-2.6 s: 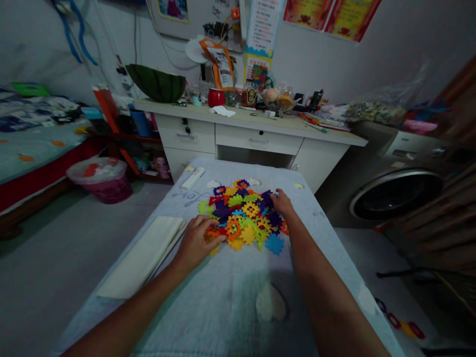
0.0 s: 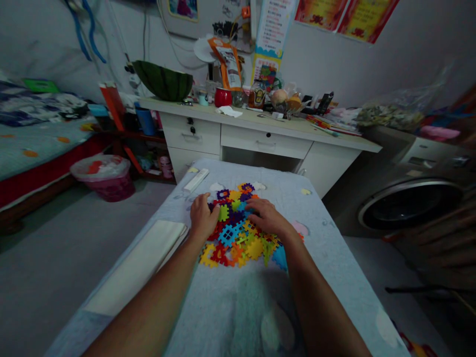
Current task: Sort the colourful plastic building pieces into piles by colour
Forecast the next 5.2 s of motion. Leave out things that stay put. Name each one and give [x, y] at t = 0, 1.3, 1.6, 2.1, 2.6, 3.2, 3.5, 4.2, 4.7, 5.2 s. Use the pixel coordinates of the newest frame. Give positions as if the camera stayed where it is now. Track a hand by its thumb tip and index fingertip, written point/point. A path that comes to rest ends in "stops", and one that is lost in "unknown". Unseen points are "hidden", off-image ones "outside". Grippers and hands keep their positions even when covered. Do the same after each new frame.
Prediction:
pile of colourful plastic building pieces: [240, 227] [239, 231] [234, 233] [246, 233] [246, 236] [246, 236] [247, 235] [246, 232] [240, 238] [245, 237]
left hand: [218, 205]/[213, 195] [225, 205]/[223, 204] [221, 201]/[215, 193] [223, 203]/[223, 197] [224, 205]/[226, 204] [229, 211]/[229, 209] [227, 208]/[225, 203] [227, 210]/[224, 201] [225, 207]/[221, 197] [224, 206]/[226, 205]
right hand: [250, 217]/[244, 211] [233, 192]/[230, 193] [221, 200]/[218, 200] [253, 187]/[249, 187] [263, 194]/[257, 197] [271, 219]/[270, 212] [289, 212]/[283, 210] [270, 199]/[267, 199] [232, 201]/[229, 198] [272, 206]/[270, 200]

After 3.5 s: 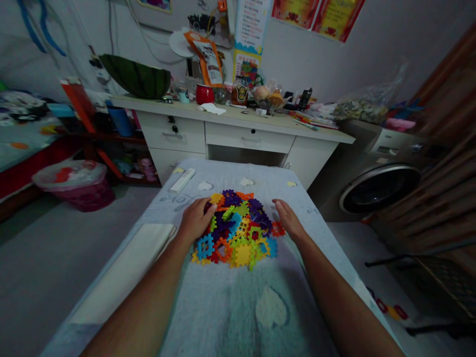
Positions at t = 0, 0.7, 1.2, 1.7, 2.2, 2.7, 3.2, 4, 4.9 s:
purple square building piece: hidden hidden hidden [257, 204] [258, 198] [252, 180] stops
orange triangular building piece: hidden hidden hidden [247, 197] [247, 197] [247, 197] [247, 197] [260, 192] [279, 185]
left hand: [215, 206]/[213, 201] [216, 207]/[212, 199] [214, 205]/[209, 196] [212, 203]/[214, 203] [201, 197]/[208, 202] [203, 198]/[208, 203] [206, 205]/[208, 202] stops
right hand: [275, 203]/[270, 202] [257, 193]/[255, 194] [220, 198]/[218, 196] [259, 200]/[258, 194] [261, 199]/[260, 195] [258, 182]/[257, 176] [255, 188]/[250, 184] [263, 193]/[263, 191] [281, 193]/[278, 189]

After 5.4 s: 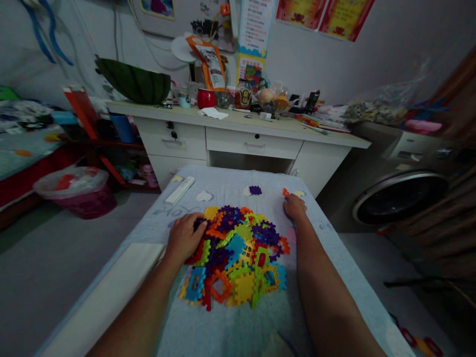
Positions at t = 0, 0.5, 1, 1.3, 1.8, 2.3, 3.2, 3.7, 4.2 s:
orange toothed building piece: hidden hidden hidden [246, 211] [283, 192] [286, 190] stops
lime green open-frame building piece: hidden hidden hidden hidden [256, 220] [256, 220] [256, 220] [262, 215] [293, 209]
right hand: [286, 203]/[284, 198] [261, 200]/[257, 197] [253, 207]/[248, 200] [251, 213]/[242, 207] [286, 194]/[286, 192] [296, 198]/[293, 195] [272, 202]/[269, 200] [262, 213]/[260, 213] [296, 207]/[297, 207]

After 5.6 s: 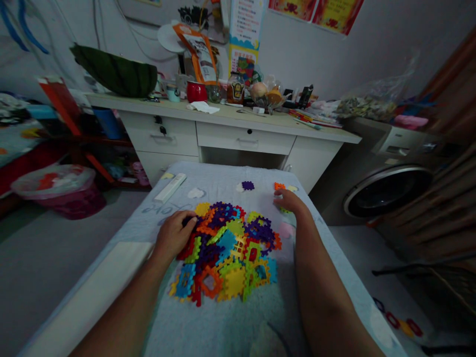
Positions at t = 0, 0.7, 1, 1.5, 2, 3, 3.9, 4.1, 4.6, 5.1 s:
purple open-frame building piece: hidden [262, 224] [262, 220] [260, 188] [254, 190] [252, 187] stops
purple toothed building piece: hidden hidden hidden hidden hidden [245, 215] [258, 185] stops
right hand: [274, 202]/[273, 197] [263, 219]/[261, 215] [260, 218]/[258, 212] [265, 187]/[263, 187] [262, 195]/[257, 191] [251, 220]/[246, 218] [257, 192]/[260, 188] [256, 195]/[256, 191] [251, 196]/[249, 195] [240, 221]/[238, 218]

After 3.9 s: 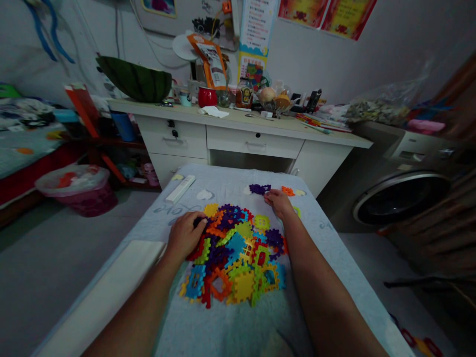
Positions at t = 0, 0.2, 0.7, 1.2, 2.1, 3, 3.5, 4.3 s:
lime green solid square building piece: [244, 230] [244, 230] [244, 230] [245, 229] [303, 193] [294, 210] [290, 211] hidden
right hand: [265, 195]/[268, 192] [264, 199]/[263, 195] [260, 200]/[258, 198] [249, 224]/[247, 221] [308, 194]/[310, 192] [292, 214]/[296, 203] [285, 214]/[285, 204] [282, 216]/[281, 213]

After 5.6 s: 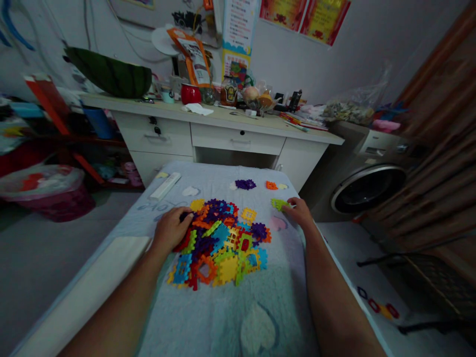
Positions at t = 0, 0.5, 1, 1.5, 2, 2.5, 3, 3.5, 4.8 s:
lime green window building piece: [282, 204] [277, 203] [281, 204] [281, 204] [281, 204] [275, 202] [275, 197] [278, 203] [280, 200]
yellow square building piece: [248, 214] [248, 214] [249, 215] [286, 215] [284, 224] [286, 225] [286, 225] [286, 225] [285, 221]
right hand: [283, 206]/[286, 202] [272, 207]/[274, 198] [253, 215]/[255, 212] [291, 217]/[292, 216] [282, 217]/[286, 206] [274, 205]/[276, 198] [273, 201]/[276, 192] [269, 194]/[271, 190] [283, 226]/[282, 215]

